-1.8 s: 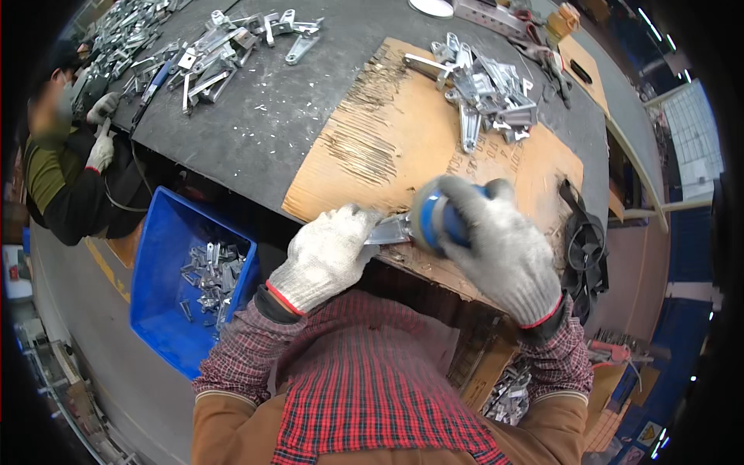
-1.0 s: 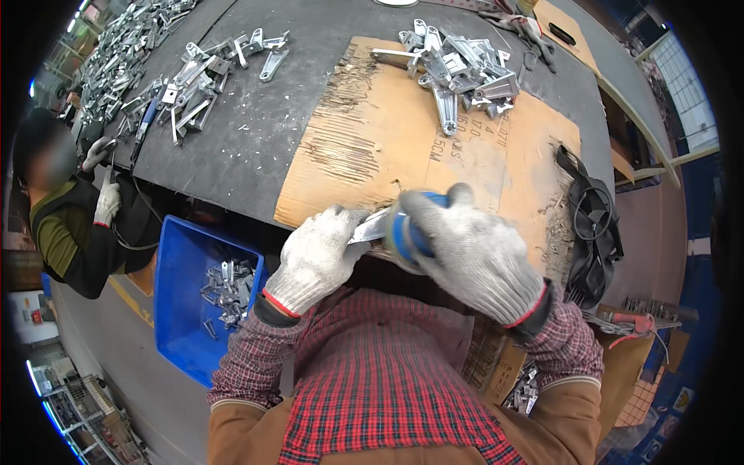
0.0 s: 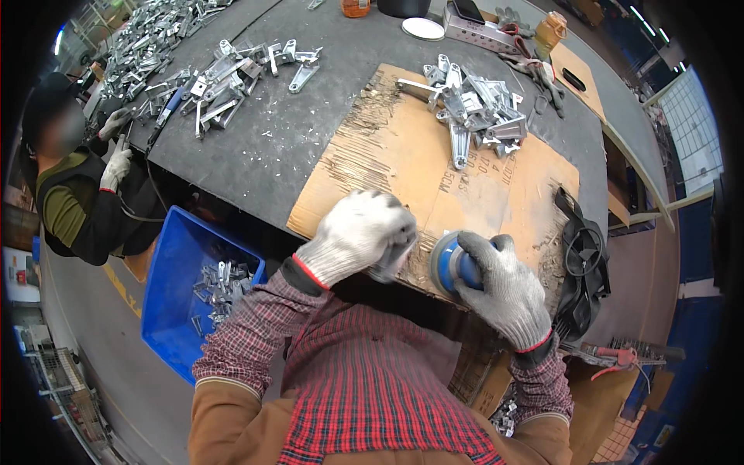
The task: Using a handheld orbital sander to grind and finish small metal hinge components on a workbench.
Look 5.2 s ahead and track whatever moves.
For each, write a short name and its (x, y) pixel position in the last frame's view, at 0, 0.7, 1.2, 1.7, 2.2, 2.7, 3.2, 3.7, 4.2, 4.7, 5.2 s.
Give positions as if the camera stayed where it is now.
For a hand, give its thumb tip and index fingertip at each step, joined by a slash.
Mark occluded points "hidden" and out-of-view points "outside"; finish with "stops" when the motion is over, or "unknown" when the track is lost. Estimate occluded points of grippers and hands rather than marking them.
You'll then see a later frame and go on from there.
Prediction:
blue orbital sander: (457, 264) (410, 273) (463, 281) (399, 244) (440, 256) (464, 261) (471, 258) (471, 254) (402, 275) (404, 265) (383, 259)
metal hinge bracket: (393, 258) (386, 240) (376, 237) (365, 234) (384, 234) (440, 106) stops
metal hinge bracket: (303, 77) (303, 77) (303, 77) (303, 77) (303, 77) (303, 77) (319, 143) (349, 253) (378, 272) stops
left hand: (396, 234)/(403, 222) (380, 249)/(376, 230) (391, 277)/(421, 255) (361, 239)/(367, 223) (374, 239)/(372, 223) (444, 118)/(431, 92) (299, 74)/(296, 76) (365, 265)/(375, 264) (383, 284)/(369, 295) (388, 286)/(373, 295) (387, 283)/(379, 284)
right hand: (465, 285)/(466, 240) (421, 311)/(402, 268) (467, 309)/(461, 264) (417, 272)/(411, 216) (449, 280)/(445, 236) (466, 277)/(473, 233) (475, 271)/(483, 226) (476, 263)/(484, 223) (410, 300)/(397, 251) (411, 288)/(393, 247) (393, 281)/(383, 237)

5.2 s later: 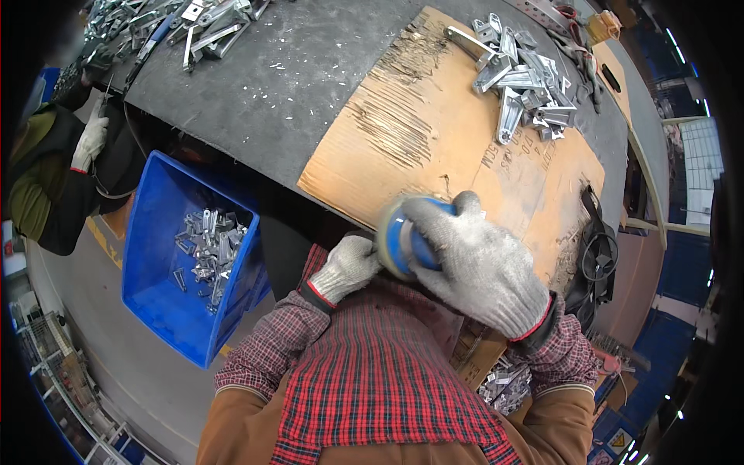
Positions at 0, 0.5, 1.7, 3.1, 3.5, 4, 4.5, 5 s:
blue orbital sander: (414, 238) (426, 258) (452, 233) (503, 239) (434, 247) (487, 273) (498, 242) (457, 246)
metal hinge bracket: (392, 238) (385, 232) (399, 230) (415, 228) (405, 210) (422, 230) (409, 225) (399, 221)
left hand: (398, 252)/(386, 250) (391, 249)/(370, 253) (387, 244)/(400, 208) (397, 212)/(402, 200) (402, 225)/(403, 200) (412, 222)/(437, 200) (397, 223)/(400, 205) (404, 227)/(406, 208)
right hand: (423, 266)/(416, 213) (436, 281)/(429, 227) (458, 265)/(452, 215) (504, 255)/(522, 211) (440, 292)/(433, 251) (485, 302)/(493, 256) (498, 263)/(519, 214) (462, 283)/(466, 234)

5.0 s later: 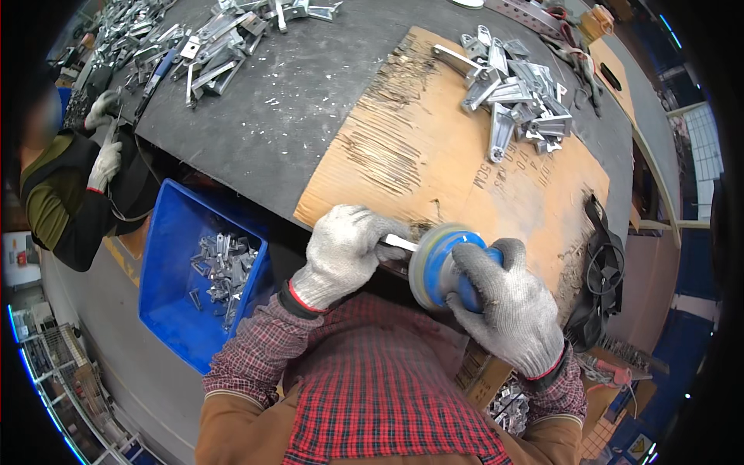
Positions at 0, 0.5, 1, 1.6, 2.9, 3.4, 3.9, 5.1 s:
blue orbital sander: (450, 269) (460, 273) (497, 270) (507, 256) (537, 227) (519, 267) (518, 270) (475, 260)
metal hinge bracket: (399, 244) (381, 222) (420, 147) hidden hidden (483, 72) (483, 72) hidden
round sanding disc: hidden hidden hidden (481, 253) (587, 133) outside outside outside
round sanding disc: outside outside outside outside outside outside outside (362, 253)
left hand: (400, 250)/(401, 232) (386, 237)/(386, 220) (412, 142)/(415, 148) (436, 227)/(431, 195) (525, 61)/(556, 68) outside (459, 14)/outside (271, 218)/(378, 185)
right hand: (456, 304)/(458, 256) (467, 300)/(480, 247) (496, 285)/(511, 242) (509, 275)/(529, 227) (538, 235)/(527, 209) (518, 291)/(533, 257) (520, 291)/(531, 256) (468, 289)/(515, 233)

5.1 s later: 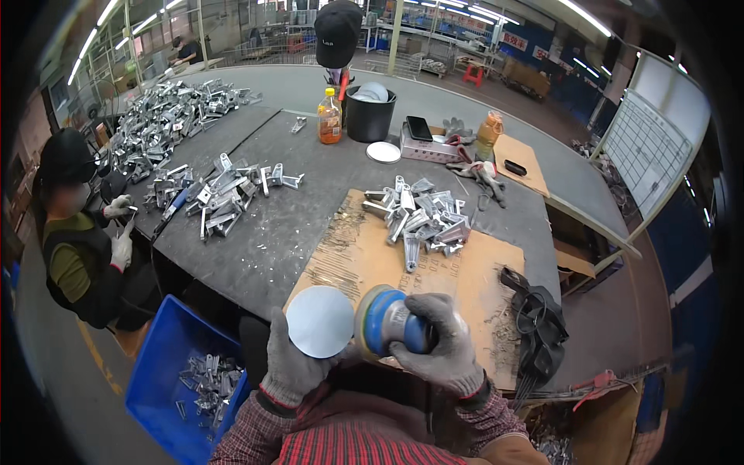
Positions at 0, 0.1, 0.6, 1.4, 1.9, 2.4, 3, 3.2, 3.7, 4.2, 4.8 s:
blue orbital sander: (393, 323) (381, 335) (357, 339) (360, 346) (372, 351) (424, 336) (414, 339) (417, 328) (398, 359) (382, 356) (389, 353)
metal hinge bracket: (292, 180) (292, 180) (292, 180) (292, 180) (292, 180) (299, 172) (286, 196) (313, 271) (368, 367) (375, 375) (374, 379)
round sanding disc: (320, 321) (320, 325) (327, 321) (333, 335) (328, 347) (399, 334) (389, 345) (385, 349) (374, 360) hidden hidden
left hand: (267, 306)/(330, 294) (276, 321)/(331, 299) (300, 320)/(355, 308) (296, 324)/(358, 311) (315, 305)/(363, 283) (294, 184)/(301, 169) (284, 185)/(293, 185) (311, 268)/(327, 268) (369, 377)/(368, 383) (372, 379)/(368, 388) (372, 382)/(370, 389)
right hand: (396, 345)/(412, 299) (384, 360)/(395, 313) (367, 371)/(365, 331) (374, 377)/(372, 338) (385, 376)/(391, 333) (426, 349)/(436, 312) (411, 353)/(421, 318) (422, 341)/(426, 306) (413, 368)/(400, 331) (393, 377)/(371, 345) (397, 382)/(378, 349)

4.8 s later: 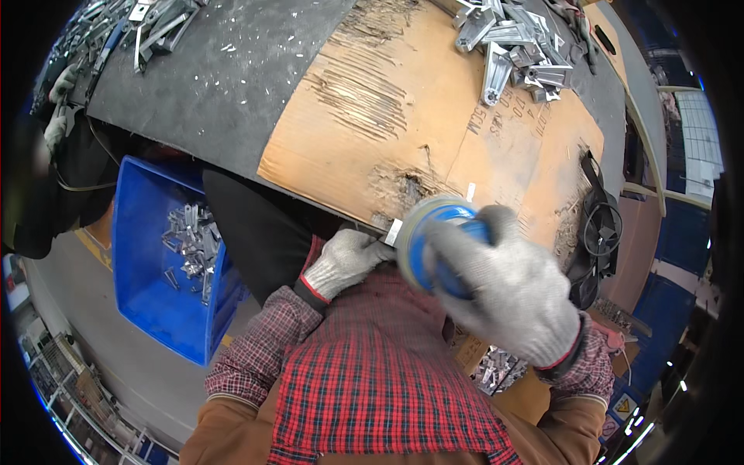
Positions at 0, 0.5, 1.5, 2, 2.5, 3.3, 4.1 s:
blue orbital sander: (442, 244) (443, 226) (445, 214) (466, 186) (503, 205) (477, 257) (427, 205)
metal hinge bracket: (392, 235) (393, 229) (387, 211) (401, 208) (420, 201) (403, 199) (373, 188)
round sanding disc: hidden hidden hidden hidden (477, 201) hidden (388, 203)
left hand: (391, 244)/(385, 248) (393, 247)/(381, 244) (372, 235)/(382, 195) (375, 227)/(383, 186) (401, 186)/(408, 160) (373, 184)/(389, 153) (369, 193)/(379, 174)
right hand: (445, 293)/(428, 236) (449, 251)/(442, 198) (455, 254)/(446, 199) (473, 213)/(472, 164) (504, 223)/(520, 176) (474, 293)/(469, 246) (442, 252)/(425, 186)

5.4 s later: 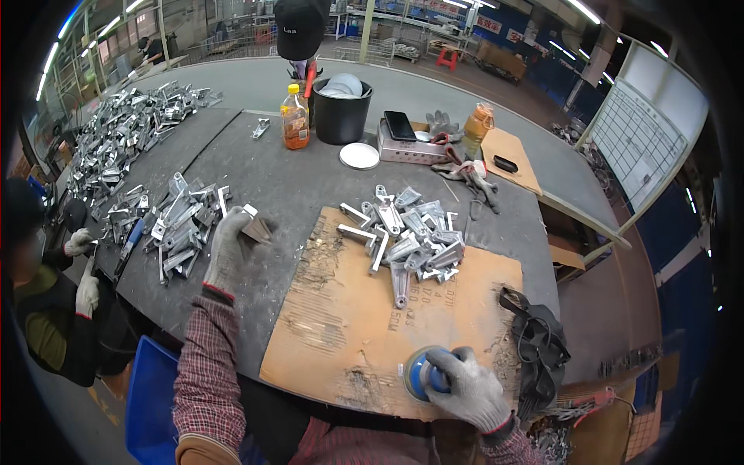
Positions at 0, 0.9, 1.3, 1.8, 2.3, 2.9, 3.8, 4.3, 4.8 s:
blue orbital sander: (430, 374) (388, 403) (379, 395) (409, 366) (380, 384) (378, 372) (391, 377) (388, 402) (427, 384)
metal hinge bracket: (257, 226) (365, 400) (364, 405) (362, 403) (343, 387) (346, 383) (350, 370) (349, 379) (380, 377)
round sanding disc: hidden hidden hidden hidden hidden hidden (368, 380) (365, 405) (406, 386)
left hand: (255, 217)/(258, 219) (363, 405)/(354, 412) (366, 409)/(358, 415) (362, 418)/(360, 403) (342, 396)/(341, 373) (345, 397)/(343, 369) (346, 375)/(338, 361) (344, 379)/(339, 368) (368, 383)/(373, 366)
right hand: (431, 386)/(431, 356) (398, 422)/(370, 393) (398, 424)/(368, 391) (416, 385)/(407, 351) (394, 405)/(375, 371) (395, 392)/(374, 361) (406, 390)/(397, 352) (405, 428)/(383, 401) (436, 403)/(430, 369)

